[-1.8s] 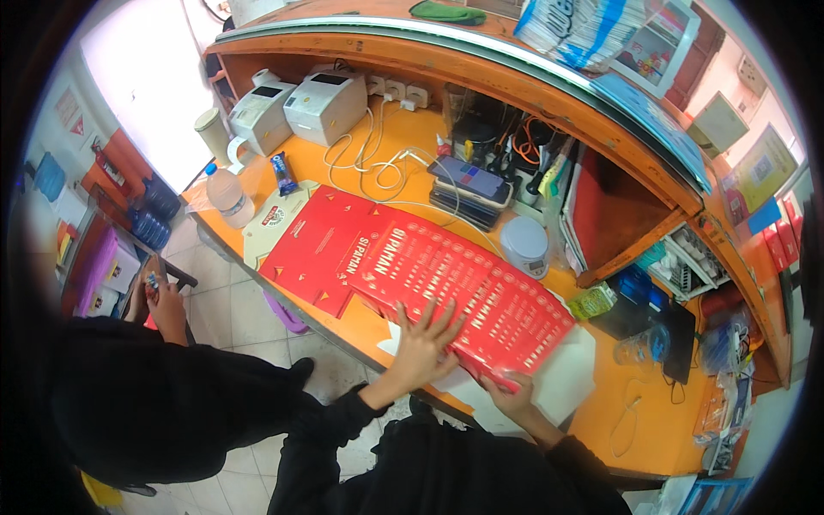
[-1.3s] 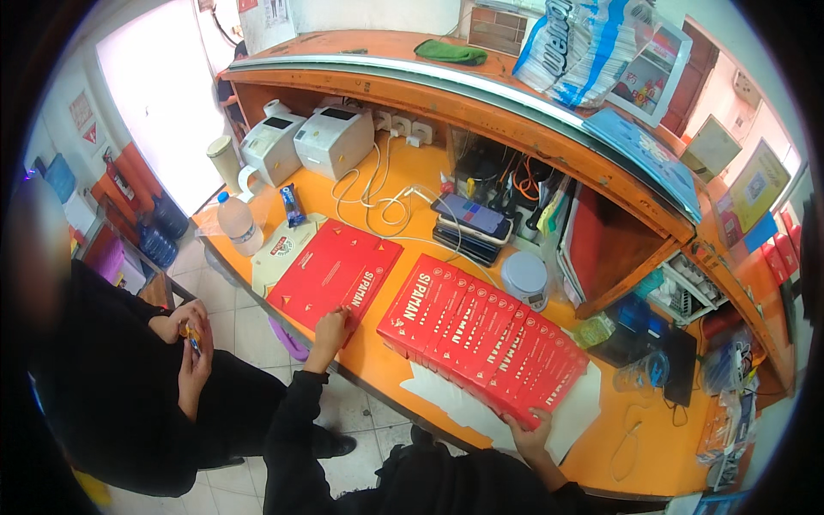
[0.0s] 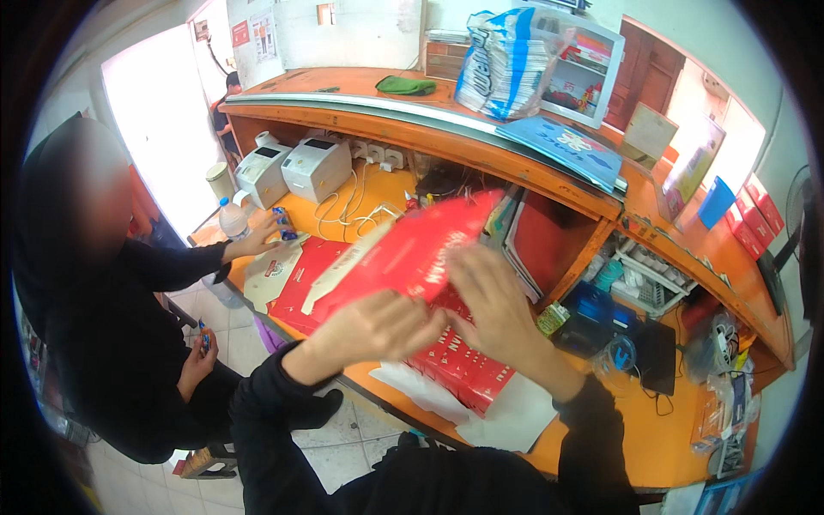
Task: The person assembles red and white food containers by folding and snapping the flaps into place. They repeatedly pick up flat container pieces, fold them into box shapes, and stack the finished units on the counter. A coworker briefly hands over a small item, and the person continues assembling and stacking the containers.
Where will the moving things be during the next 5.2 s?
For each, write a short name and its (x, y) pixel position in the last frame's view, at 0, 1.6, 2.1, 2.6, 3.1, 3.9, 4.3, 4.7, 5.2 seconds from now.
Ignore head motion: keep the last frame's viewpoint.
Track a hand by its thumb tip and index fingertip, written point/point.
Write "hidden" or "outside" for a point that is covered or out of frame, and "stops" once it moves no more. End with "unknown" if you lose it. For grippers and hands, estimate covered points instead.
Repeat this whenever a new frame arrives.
red and white food box: (406, 257) (685, 409) (666, 457) (642, 507) outside outside outside outside outside
left hand: (416, 317)/(428, 314) (641, 407)/(646, 384) (634, 430)/(633, 409) (591, 485)/(585, 447) outside outside/(496, 512) (550, 485)/(562, 466) (589, 469)/(607, 451) (579, 509)/(596, 492)
right hand: (455, 314)/(450, 268) (640, 405)/(659, 385) (659, 433)/(673, 420) (644, 454)/(646, 459) outside outside outside outside/(637, 509) outside/(599, 511)

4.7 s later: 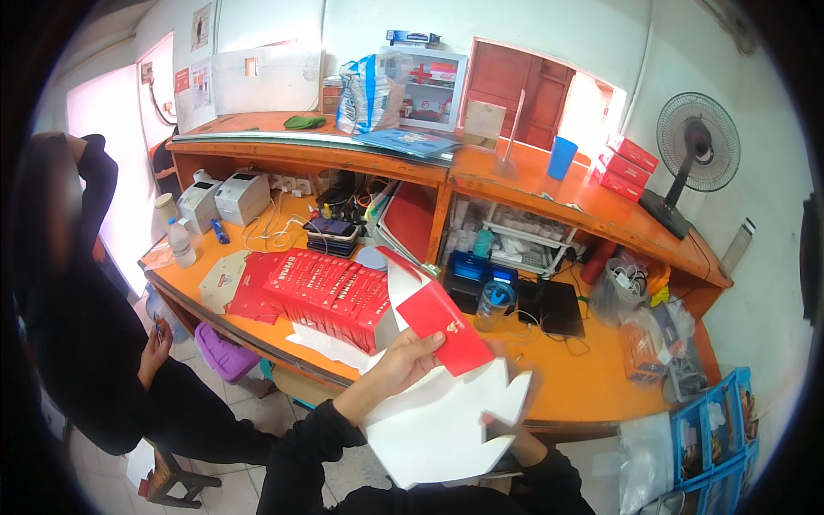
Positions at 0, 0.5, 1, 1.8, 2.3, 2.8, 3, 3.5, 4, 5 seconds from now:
red and white food box: (440, 373) (424, 352) (403, 337) (424, 302) (460, 375) (452, 406) (448, 363) (412, 343) (409, 336) (414, 333)
left hand: (436, 333)/(453, 322) (455, 387)/(466, 368) (460, 387)/(461, 370) (471, 319)/(477, 303) (427, 340)/(426, 319) (404, 366)/(414, 353) (387, 345)/(391, 319) (376, 359)/(386, 327) (374, 359)/(384, 328) (276, 295)/(265, 288)
right hand: (481, 419)/(507, 368) (463, 394)/(469, 378) (450, 402)/(436, 383) (487, 317)/(493, 300) (500, 342)/(484, 319) (467, 366)/(458, 352) (445, 328)/(441, 317) (434, 322)/(444, 307) (386, 365)/(385, 351) (385, 372)/(388, 364)

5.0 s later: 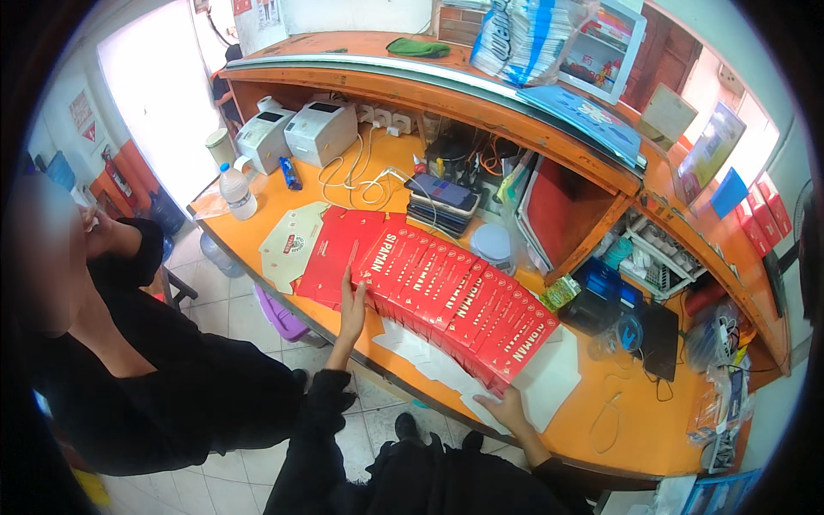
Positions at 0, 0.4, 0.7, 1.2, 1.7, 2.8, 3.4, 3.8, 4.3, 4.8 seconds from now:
nested stack of red and white food boxes: (453, 306) (476, 317) (477, 322) (476, 318) (476, 322) (435, 302) (435, 302) (435, 302) (435, 302) hidden
red and white food box: (525, 350) (553, 362) (555, 361) (556, 358) (553, 363) (552, 400) (552, 400) (552, 400) (552, 400) hidden
red and white food box: (322, 251) (322, 251) (322, 251) (336, 250) (334, 246) (524, 369) (624, 402) (695, 347) (730, 350) (729, 466)
left hand: (365, 285)/(349, 269) (374, 302)/(363, 279) (378, 302)/(369, 278) (367, 308)/(381, 285) (362, 290)/(361, 282) (475, 325)/(438, 320) (509, 325)/(522, 304) (594, 324)/(606, 306) (633, 354)/(634, 325) (670, 419)/(677, 396)
right hand: (484, 393)/(489, 382) (520, 402)/(521, 395) (521, 405)/(525, 396) (519, 404)/(523, 396) (522, 405)/(527, 398) (549, 349)/(521, 333) (584, 406)/(602, 393) (623, 368)/(639, 351) (667, 377)/(710, 345) (685, 440)/(695, 434)

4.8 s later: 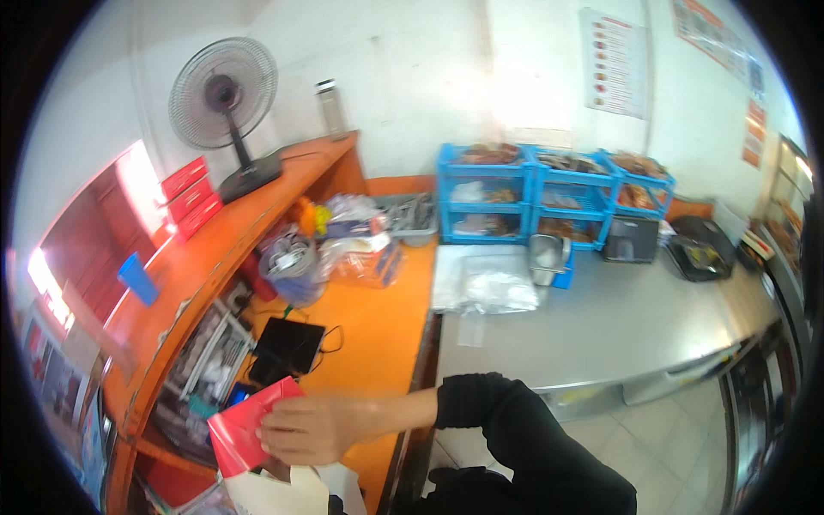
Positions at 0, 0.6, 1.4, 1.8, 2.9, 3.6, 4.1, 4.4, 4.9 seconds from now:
red and white food box: (264, 451) (437, 446) (725, 402) (765, 371) hidden hidden hidden hidden hidden
left hand: (297, 427)/(280, 410) (461, 431)/(449, 395) (695, 448)/(708, 440) (758, 379)/(756, 382) unknown
right hand: (284, 456)/(275, 445) (491, 472)/(480, 449) (760, 404)/(744, 404) (730, 428)/(738, 418) unknown

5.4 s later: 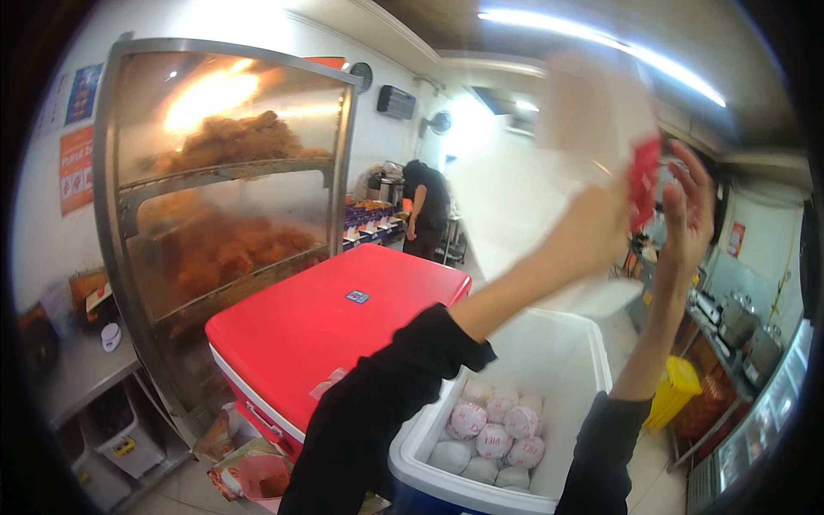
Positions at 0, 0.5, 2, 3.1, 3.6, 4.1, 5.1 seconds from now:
red and white food box: (566, 180) (588, 156) (530, 155) (547, 146) (579, 143) (654, 207) (572, 273)
left hand: (627, 216)/(635, 181) (630, 227)/(646, 189) (662, 200)/(657, 115) (689, 222)/(690, 159) (683, 236)/(703, 149) (637, 118)/(581, 45) (544, 168)/(556, 121)
right hand: (662, 182)/(658, 157) (740, 196)/(748, 177) (668, 192)/(675, 187) (700, 208)/(708, 199) (698, 203)/(731, 157) (685, 213)/(693, 176) (664, 203)/(639, 192)

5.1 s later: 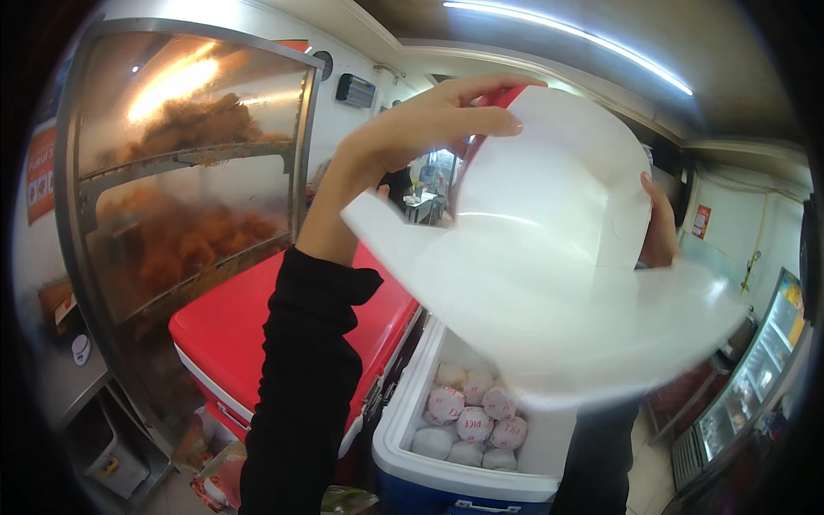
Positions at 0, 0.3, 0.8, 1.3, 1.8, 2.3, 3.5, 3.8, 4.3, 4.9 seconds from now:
red and white food box: (547, 245) (529, 252) (523, 223) (522, 195) (586, 318) hidden hidden hidden hidden hidden
left hand: (521, 133)/(529, 92) (485, 140)/(506, 105) (456, 123)/(471, 127) (460, 112)/(472, 125) (442, 149)/(484, 120) unknown
right hand: (636, 175)/(609, 167) (620, 181)/(590, 177) (593, 173)/(576, 172) (593, 162)/(571, 161) (671, 231)/(635, 164) unknown

